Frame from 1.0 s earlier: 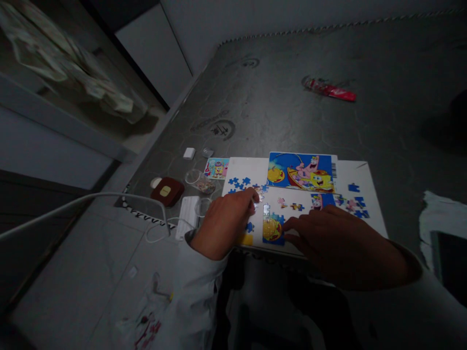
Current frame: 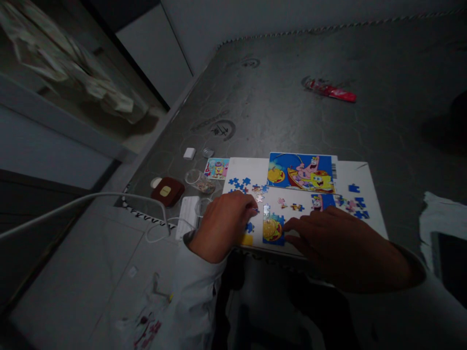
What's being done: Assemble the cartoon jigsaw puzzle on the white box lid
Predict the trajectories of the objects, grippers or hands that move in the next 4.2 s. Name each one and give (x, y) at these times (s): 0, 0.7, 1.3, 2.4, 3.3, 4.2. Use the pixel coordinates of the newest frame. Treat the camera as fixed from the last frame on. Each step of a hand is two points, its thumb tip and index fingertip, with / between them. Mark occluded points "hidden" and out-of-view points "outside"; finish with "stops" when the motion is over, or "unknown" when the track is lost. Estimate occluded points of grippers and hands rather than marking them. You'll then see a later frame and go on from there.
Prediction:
blue jigsaw piece: (256, 208) (270, 207) (275, 212) (273, 218) stops
left hand: (252, 211)/(255, 211) (270, 203)/(273, 206) (274, 204)/(279, 207) (252, 207)/(255, 205) (261, 205)/(268, 192) (270, 206)/(281, 186)
right hand: (300, 241)/(293, 239) (297, 234)/(292, 234) (295, 241)/(287, 237) (296, 240)/(286, 233) (298, 243)/(290, 239) (291, 247)/(282, 248)

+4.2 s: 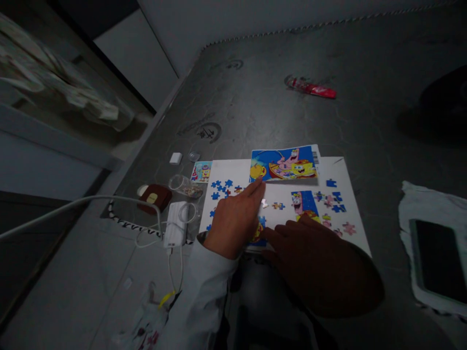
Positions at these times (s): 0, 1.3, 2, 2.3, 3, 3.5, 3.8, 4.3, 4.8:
left hand: (253, 206)/(263, 186) (233, 202)/(248, 189) (204, 198)/(213, 193) (210, 202)/(218, 196) (267, 272)/(251, 277) (210, 221)/(209, 207) (212, 224)/(210, 211) (208, 252)/(212, 238) (203, 194)/(208, 189)
right hand: (270, 247)/(263, 248) (269, 250)/(261, 252) (273, 247)/(263, 248) (273, 242)/(266, 243) (287, 240)/(279, 237) (311, 231)/(301, 225) (314, 231)/(302, 221) (313, 227)/(301, 220) (308, 227)/(298, 221)

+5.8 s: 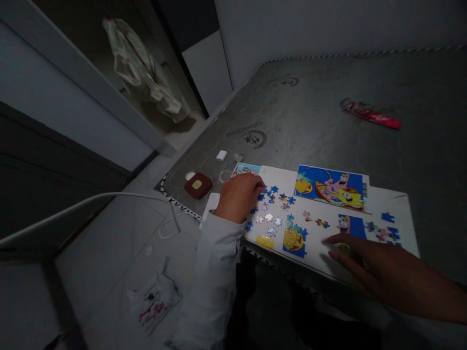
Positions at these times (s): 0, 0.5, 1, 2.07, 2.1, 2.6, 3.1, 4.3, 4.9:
dark blue jigsaw piece: hidden (265, 190) (269, 192) (297, 216) (297, 216) (300, 215) (301, 214) (303, 224) (302, 224)
left hand: (262, 190)/(262, 188) (266, 189)/(259, 191) (270, 192)/(261, 192) (301, 212)/(299, 210) (301, 212)/(300, 209) (296, 212)/(297, 211) (297, 213)/(298, 213) (305, 220)/(302, 220) (303, 220)/(301, 220)
right hand: (333, 251)/(325, 245) (335, 256)/(325, 249) (336, 254)/(326, 248) (318, 258)/(308, 250) (318, 258)/(309, 250) (322, 257)/(312, 249) (320, 256)/(310, 246) (315, 263)/(297, 244) (315, 262)/(297, 243)

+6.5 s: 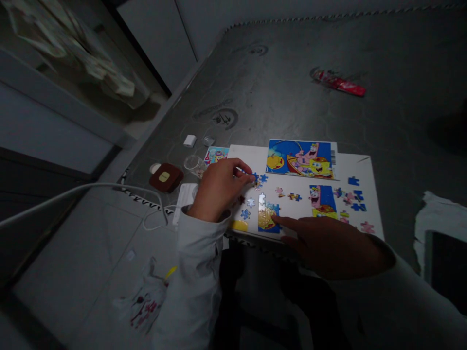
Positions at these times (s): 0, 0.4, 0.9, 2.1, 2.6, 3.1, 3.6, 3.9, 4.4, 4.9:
blue jigsaw piece: hidden hidden hidden (253, 200) (254, 199) (253, 201) (255, 201) (255, 202) (263, 200) (270, 192)
left hand: (251, 178)/(251, 177) (249, 187)/(247, 183) (231, 178)/(222, 176) (248, 204)/(251, 196) (247, 205)/(255, 196) (250, 206)/(254, 200) (250, 206)/(257, 196) (250, 206)/(254, 199) (259, 200)/(266, 197) (266, 189)/(268, 188)

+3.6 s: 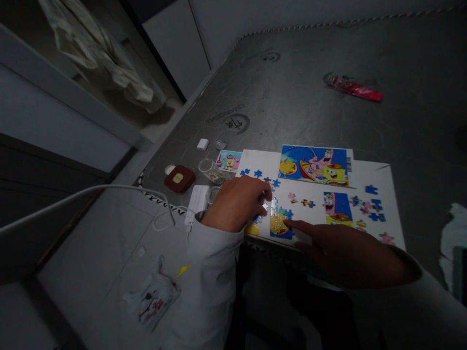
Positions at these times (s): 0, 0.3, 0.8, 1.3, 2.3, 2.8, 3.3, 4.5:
blue jigsaw piece: (266, 205) (266, 206) (275, 205) (282, 197) (280, 204) stops
left hand: (262, 210)/(268, 200) (262, 210)/(266, 203) (272, 205)/(278, 202) (279, 194)/(281, 193) (278, 201)/(277, 198) (251, 190)/(248, 188) (233, 187)/(234, 188) (232, 180)/(239, 181)

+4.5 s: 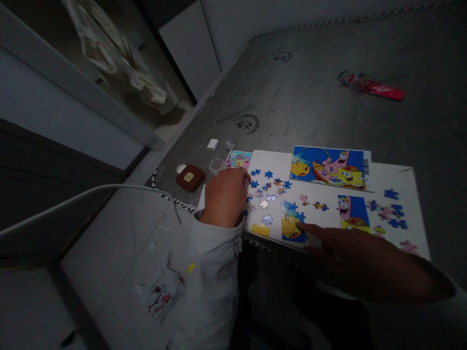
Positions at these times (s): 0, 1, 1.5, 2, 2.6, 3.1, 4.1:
dark blue jigsaw piece: (254, 184) (258, 175) (301, 207) stops
left hand: (243, 180)/(249, 181) (258, 172)/(260, 164) (306, 201)/(306, 200) (303, 202)/(300, 201) (302, 202)/(301, 203) (302, 204)/(301, 203) (275, 186)/(267, 188)
right hand: (311, 244)/(297, 226) (314, 239)/(302, 224) (317, 240)/(303, 226) (314, 245)/(298, 225) (314, 243)/(298, 224) (314, 245)/(298, 225) (309, 243)/(299, 211)

